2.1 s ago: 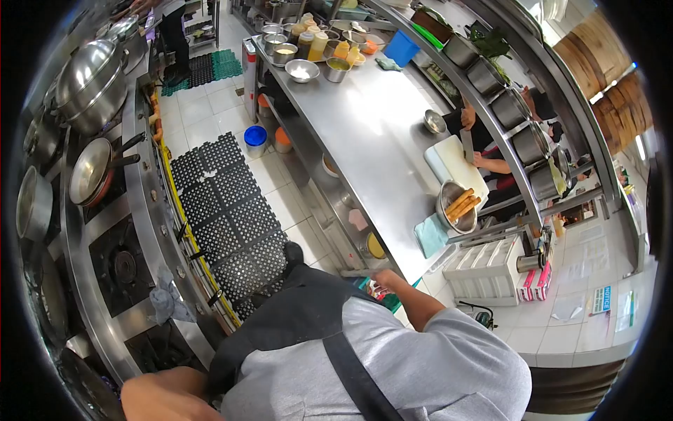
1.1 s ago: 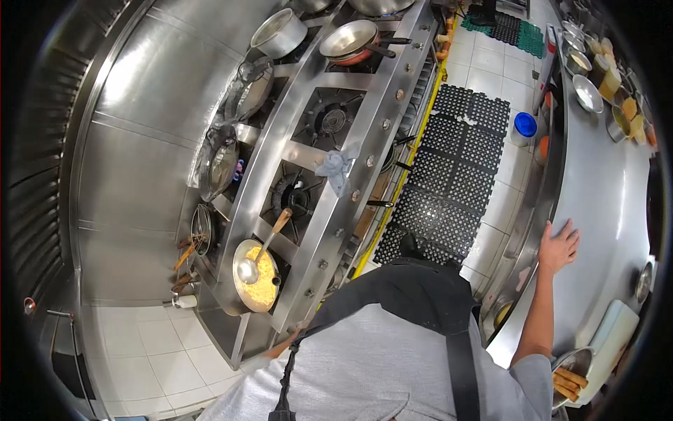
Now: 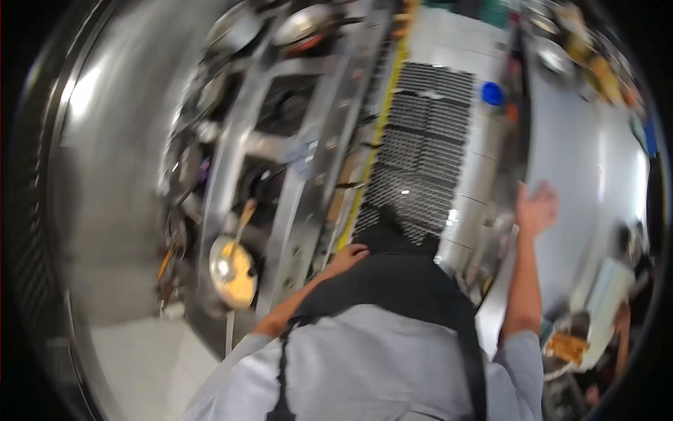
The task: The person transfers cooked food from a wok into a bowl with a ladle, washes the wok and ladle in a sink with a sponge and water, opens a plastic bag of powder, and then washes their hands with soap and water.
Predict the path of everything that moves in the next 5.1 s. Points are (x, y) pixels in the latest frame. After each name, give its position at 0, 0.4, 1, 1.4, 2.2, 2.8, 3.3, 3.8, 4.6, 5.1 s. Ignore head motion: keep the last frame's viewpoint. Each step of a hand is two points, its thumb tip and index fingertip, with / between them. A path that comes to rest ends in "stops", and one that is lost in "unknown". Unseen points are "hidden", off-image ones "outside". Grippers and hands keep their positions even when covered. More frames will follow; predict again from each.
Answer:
gray-blue cloth: (301, 158) (301, 158) (292, 144) stops
small black frying pan: hidden hidden hidden hidden hidden (311, 179) (300, 185) (305, 185) (401, 176) (326, 143)
left hand: (367, 252)/(365, 249) (314, 183)/(312, 178) (286, 136)/(278, 131) (336, 160)/(323, 148) (352, 201)/(351, 203) (338, 174)/(342, 180) (329, 174)/(332, 179) (332, 179)/(336, 181) (380, 190)/(382, 197) (296, 213)/(306, 216)
right hand: (524, 188)/(548, 185) (523, 183)/(545, 177) (524, 181)/(544, 174) (525, 182)/(546, 175) (526, 186)/(545, 176) (546, 199)/(554, 197) (549, 197)/(556, 197) (565, 209)/(577, 204) (525, 185)/(544, 177) (522, 185)/(543, 180)

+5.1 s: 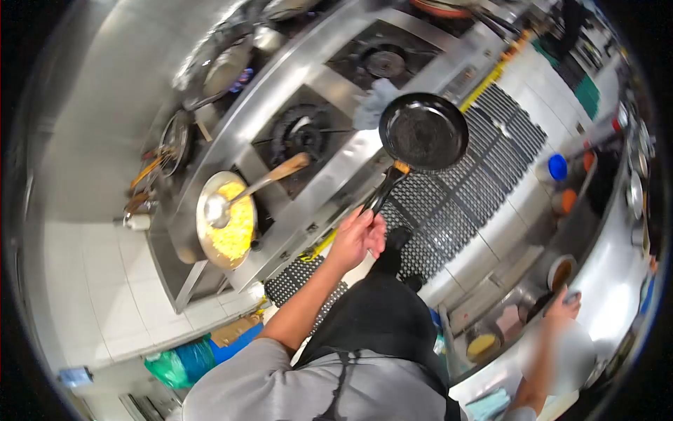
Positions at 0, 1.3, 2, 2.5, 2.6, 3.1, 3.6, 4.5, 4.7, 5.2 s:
small black frying pan: (423, 132) (288, 132) stops
left hand: (367, 211)/(377, 220) (321, 176)/(330, 178) (328, 175)/(337, 178) (332, 169)/(341, 172) (333, 169)/(342, 172) (372, 203)/(370, 206) (354, 192)/(352, 197) (383, 228)/(381, 230) (402, 208)/(398, 208) (387, 231)/(384, 235)
right hand: (566, 287)/(580, 292) (567, 287)/(581, 293) (567, 286)/(581, 292) (568, 287)/(582, 292) (568, 287)/(582, 292) (567, 287)/(581, 292) (568, 286)/(580, 292) (587, 294)/(597, 294) unknown

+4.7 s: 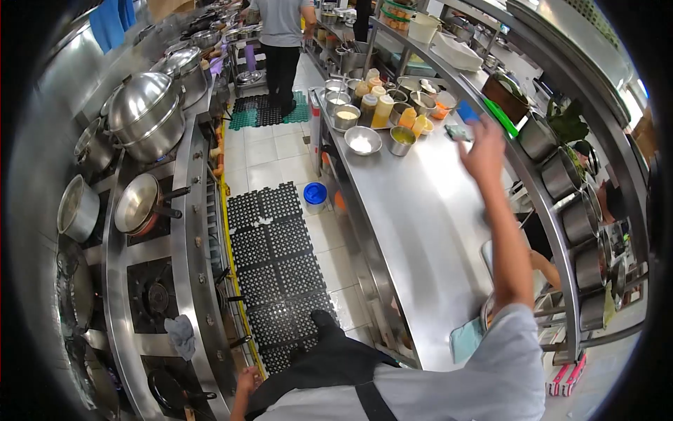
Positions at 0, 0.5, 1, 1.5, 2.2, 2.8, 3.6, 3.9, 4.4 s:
green long-neck lighter: (500, 117) (393, 126) (210, 377) (204, 381) (358, 159) hidden hidden hidden hidden
left hand: (256, 367)/(255, 370) (266, 386)/(269, 388) outside outside (242, 395)/(249, 396) (234, 391)/(237, 390) (236, 387)/(239, 390) (262, 399)/(267, 396) outside
right hand: (462, 138)/(473, 121) (397, 141)/(396, 133) (201, 372)/(208, 379) (197, 377)/(204, 382) (370, 171)/(370, 158) (488, 106)/(492, 96) (437, 102)/(455, 83) (331, 165)/(322, 153) (182, 416)/(173, 411)

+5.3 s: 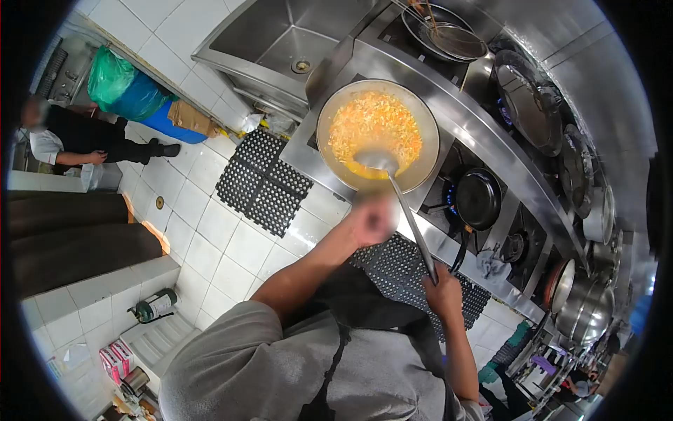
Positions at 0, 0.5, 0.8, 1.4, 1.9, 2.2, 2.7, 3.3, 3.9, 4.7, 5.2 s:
steel wok with black handle: (377, 137) (375, 161) (384, 147) (389, 182) (392, 174) (395, 212) (363, 263) (332, 365) (335, 393) (396, 347) (396, 339)
steel ladle with wooden handle: (408, 214) (412, 186) (419, 229) (411, 258) (426, 263) (390, 300) (312, 347) (245, 403) (263, 398) (337, 356) (336, 344)
deep steel bowl: (319, 382) (319, 382) (319, 382) (319, 382) (319, 382) (319, 382) (319, 382) (319, 382) (319, 382) (319, 382) (300, 388)
left hand: (386, 198)/(381, 205) (375, 233)/(360, 233) (382, 228)/(367, 230) (376, 266)/(363, 266) (386, 300)/(373, 299) (359, 301)/(344, 303) (278, 289)/(271, 280) (256, 332)/(256, 327) (267, 373)/(266, 368) (361, 360)/(361, 356) (355, 362)/(357, 361)
right hand: (426, 280)/(436, 267) (420, 253)/(430, 240) (434, 314)/(445, 297) (413, 341)/(423, 327) (404, 328)/(400, 321) (392, 357)/(379, 354) (285, 385)/(282, 373) (188, 402)/(197, 398) (219, 406)/(227, 398) (313, 393)/(312, 384) (311, 396)/(312, 393)

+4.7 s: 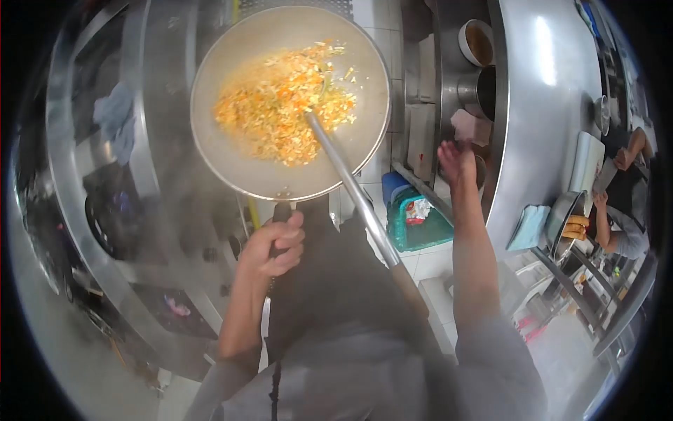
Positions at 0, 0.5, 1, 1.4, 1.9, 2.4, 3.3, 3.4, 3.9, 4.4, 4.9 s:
steel wok with black handle: (290, 103) (303, 102) (326, 108) (333, 138) (346, 172) (334, 152) (357, 278) (350, 270) (358, 221) (384, 251) (409, 283)
steel ladle with wooden handle: (352, 189) (357, 180) (366, 215) (368, 237) (390, 295) (393, 273) outside outside (430, 312) (399, 300) (404, 327)
deep steel bowl: (481, 93) (490, 107) (493, 187) (526, 241) (470, 270) stops
left hand: (293, 229)/(290, 225) (307, 226)/(305, 220) (303, 241)/(306, 236) (288, 258)/(291, 257) (303, 275)/(280, 280) (319, 262)/(305, 260) (266, 294)/(249, 289) (266, 289)/(246, 284) (272, 262)/(249, 261) (279, 276)/(257, 276) (289, 287)/(264, 287)
right hand: (469, 139)/(455, 141) (483, 120)/(478, 119) (487, 223)/(480, 221) (509, 269)/(504, 259) (422, 329)/(387, 318) (421, 342)/(404, 315) outside outside (386, 333)/(412, 327) (353, 333)/(387, 322) (368, 355)/(391, 358)

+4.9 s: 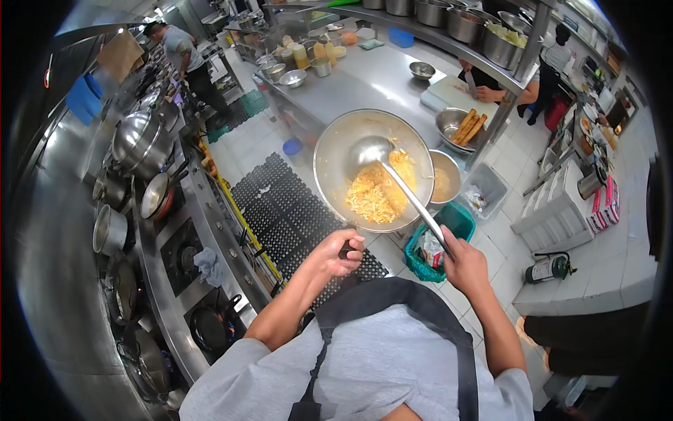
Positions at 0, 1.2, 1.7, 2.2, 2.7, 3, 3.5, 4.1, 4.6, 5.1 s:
steel wok with black handle: (373, 171) (415, 120) (430, 120) (431, 120) (435, 129) (433, 128) (424, 139) (391, 113) (321, 204) (267, 413)
steel ladle with wooden handle: (411, 197) (461, 194) (466, 217) (451, 211) (474, 166) (460, 212) (458, 217) (468, 212) (441, 225) (359, 363)
left hand: (361, 235)/(349, 241) (396, 181)/(388, 184) (404, 178)/(399, 180) (401, 178)/(395, 183) (402, 184)/(395, 188) (401, 185)/(395, 194) (402, 180)/(396, 182) (376, 172)/(368, 178) (333, 269)/(327, 275) outside
right hand: (448, 255)/(446, 228) (466, 237)/(473, 216) (471, 273)/(479, 250) (469, 269)/(473, 247) (475, 224)/(487, 202) (466, 268)/(473, 248) (471, 271)/(476, 249) (466, 273)/(477, 251) (463, 283)/(454, 262) (446, 375)/(411, 362)

